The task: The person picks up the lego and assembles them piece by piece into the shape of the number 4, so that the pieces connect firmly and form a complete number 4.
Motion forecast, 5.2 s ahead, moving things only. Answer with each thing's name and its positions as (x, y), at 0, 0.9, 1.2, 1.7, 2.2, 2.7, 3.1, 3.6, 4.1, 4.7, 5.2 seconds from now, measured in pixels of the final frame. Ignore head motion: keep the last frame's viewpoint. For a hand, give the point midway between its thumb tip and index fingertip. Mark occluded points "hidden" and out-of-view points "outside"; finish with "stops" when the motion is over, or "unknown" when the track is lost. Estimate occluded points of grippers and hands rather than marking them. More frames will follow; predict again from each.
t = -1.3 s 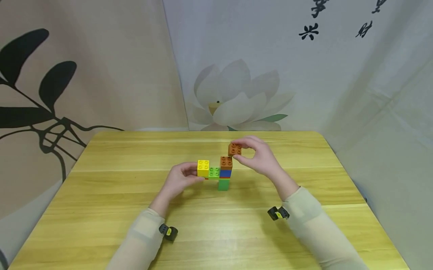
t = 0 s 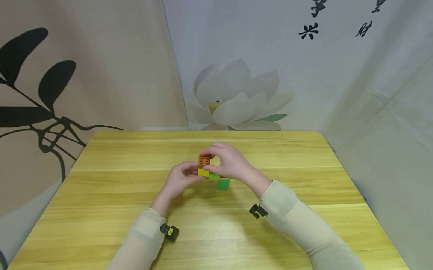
right hand: (198, 162) (200, 164) (200, 164) (201, 164) (203, 163) (216, 161) (226, 166) (227, 170) stops

